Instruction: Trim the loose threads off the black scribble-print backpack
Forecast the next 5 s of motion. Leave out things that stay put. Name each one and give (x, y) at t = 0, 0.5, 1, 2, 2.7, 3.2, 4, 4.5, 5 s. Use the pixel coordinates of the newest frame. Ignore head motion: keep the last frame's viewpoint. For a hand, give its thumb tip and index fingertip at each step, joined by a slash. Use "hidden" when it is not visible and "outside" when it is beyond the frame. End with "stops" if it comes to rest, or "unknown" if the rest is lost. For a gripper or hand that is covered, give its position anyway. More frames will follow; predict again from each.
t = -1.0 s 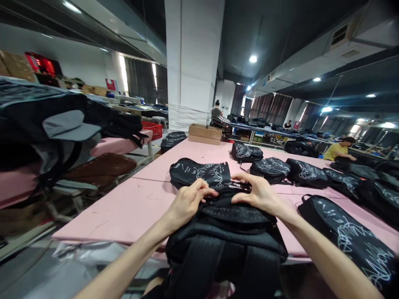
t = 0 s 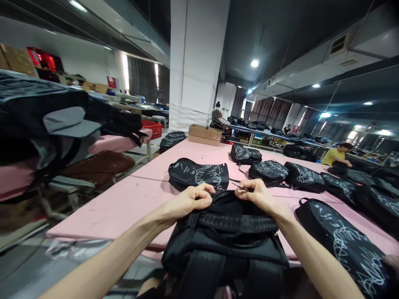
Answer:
black scribble-print backpack: (224, 248) (223, 230) (219, 229) (226, 249) (205, 297) (204, 295) (206, 285) (212, 251) (213, 240)
small black thread snips: (242, 188) (282, 178) (279, 240) (278, 250) (239, 268) (241, 268) (263, 250) (256, 226) (254, 217)
left hand: (214, 205)/(202, 213) (214, 184)/(207, 193) (220, 185)/(219, 182) (204, 247)/(199, 257) (200, 250)/(204, 258) (188, 260)/(199, 274) (187, 243)/(182, 231) (187, 225)/(184, 212) (203, 198)/(198, 192)
right hand: (238, 197)/(241, 199) (267, 181)/(265, 186) (260, 225)/(271, 242) (262, 244)/(266, 253) (231, 262)/(233, 268) (232, 268)/(236, 279) (251, 255)/(251, 241) (247, 226)/(247, 223) (235, 211)/(242, 204)

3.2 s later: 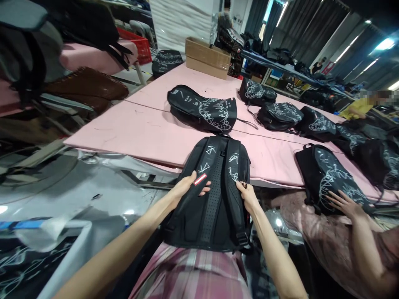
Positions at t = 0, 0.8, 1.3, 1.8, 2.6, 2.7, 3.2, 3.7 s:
black scribble-print backpack: (212, 195) (214, 191) (218, 171) (219, 163) (216, 178) (212, 178) (216, 180) (216, 185)
small black thread snips: (244, 184) (266, 176) (260, 160) (260, 152) (259, 141) (258, 142) (258, 148) (259, 154)
left hand: (197, 173)/(207, 184) (194, 161)/(189, 152) (194, 149)/(190, 139) (208, 128)/(203, 122) (200, 128)/(202, 130) unknown
right hand: (236, 183)/(238, 190) (255, 177)/(255, 169) (252, 158)/(251, 156) (242, 144)/(250, 139) (251, 142)/(250, 144) (251, 143)/(249, 145) (253, 145)/(251, 151) (254, 152)/(255, 158)

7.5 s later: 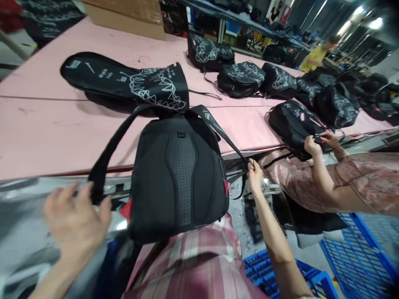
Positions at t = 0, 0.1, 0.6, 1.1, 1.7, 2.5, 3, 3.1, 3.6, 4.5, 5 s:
black scribble-print backpack: (180, 176) (178, 174) (179, 175) (187, 172) (200, 172) (195, 173) (196, 173) (196, 172) (195, 171) (196, 178) (198, 179)
small black thread snips: hidden hidden (225, 222) (234, 219) (184, 246) (213, 227) (251, 205) (248, 205) (243, 202) (262, 195) (250, 190)
left hand: (117, 205)/(101, 187) (125, 220)/(119, 203) (149, 235)/(140, 217) (156, 234)/(149, 218) (167, 235)/(172, 223) (164, 241)/(178, 235) (188, 235)/(187, 236) (204, 220)/(204, 220) (229, 198)/(227, 202) (168, 196)/(167, 191) (182, 212)/(179, 213)
right hand: (249, 164)/(246, 161) (252, 173)/(250, 168) (223, 221)/(221, 224) (229, 220)/(228, 224) (189, 242)/(181, 243) (202, 223)/(203, 238) (246, 208)/(251, 199) (247, 208)/(249, 201) (245, 205)/(245, 201) (257, 195)/(256, 191) (245, 192)/(243, 188)

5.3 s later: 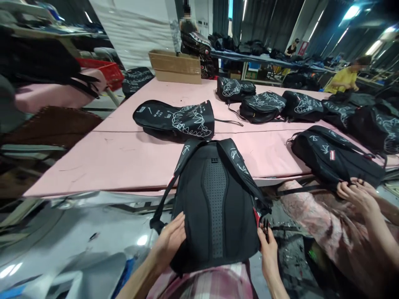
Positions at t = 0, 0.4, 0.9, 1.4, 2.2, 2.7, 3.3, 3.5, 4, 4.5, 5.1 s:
black scribble-print backpack: (214, 206) (210, 209) (206, 203) (210, 200) (211, 204) (213, 217) (212, 210) stops
small black thread snips: (257, 218) (239, 204) (216, 186) (223, 155) (224, 177) (233, 196) (223, 182) (222, 181) (221, 181) hidden hidden
left hand: (184, 218)/(189, 210) (189, 215)/(192, 215) (172, 165)/(174, 155) (211, 151)/(209, 151) (215, 157)/(212, 161) (208, 195)/(209, 200) (207, 190)/(209, 195) (207, 189)/(209, 194) (213, 182)/(217, 180) (215, 180)/(215, 183) (211, 173)/(212, 177)

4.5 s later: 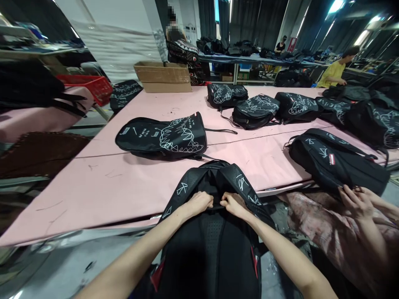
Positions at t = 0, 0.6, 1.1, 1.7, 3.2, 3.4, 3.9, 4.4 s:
black scribble-print backpack: (209, 237) (208, 237) (206, 238) (208, 236) (208, 239) (206, 236) (203, 247) (207, 240)
small black thread snips: hidden hidden hidden hidden hidden (225, 250) (263, 245) (232, 250)
left hand: (210, 204)/(210, 207) (205, 197)/(206, 201) (204, 196)/(205, 200) (214, 227)/(205, 228) (207, 200)/(210, 201) (194, 200)/(200, 194) (176, 247)/(177, 263) (195, 250)/(192, 263)
right hand: (222, 203)/(222, 203) (216, 203)/(216, 203) (213, 203)/(214, 204) (225, 195)/(225, 189) (229, 206)/(223, 202) (234, 233)/(221, 222) (248, 246)/(247, 246) (228, 255)/(233, 242)

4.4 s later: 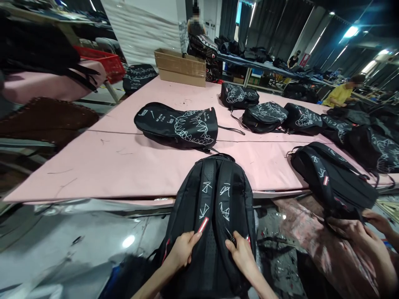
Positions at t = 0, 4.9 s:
black scribble-print backpack: (178, 125) (195, 187)
small black thread snips: (232, 238) (264, 226)
left hand: (203, 231)/(196, 243) (165, 242)/(188, 227)
right hand: (229, 242)/(232, 232) (258, 220)/(248, 219)

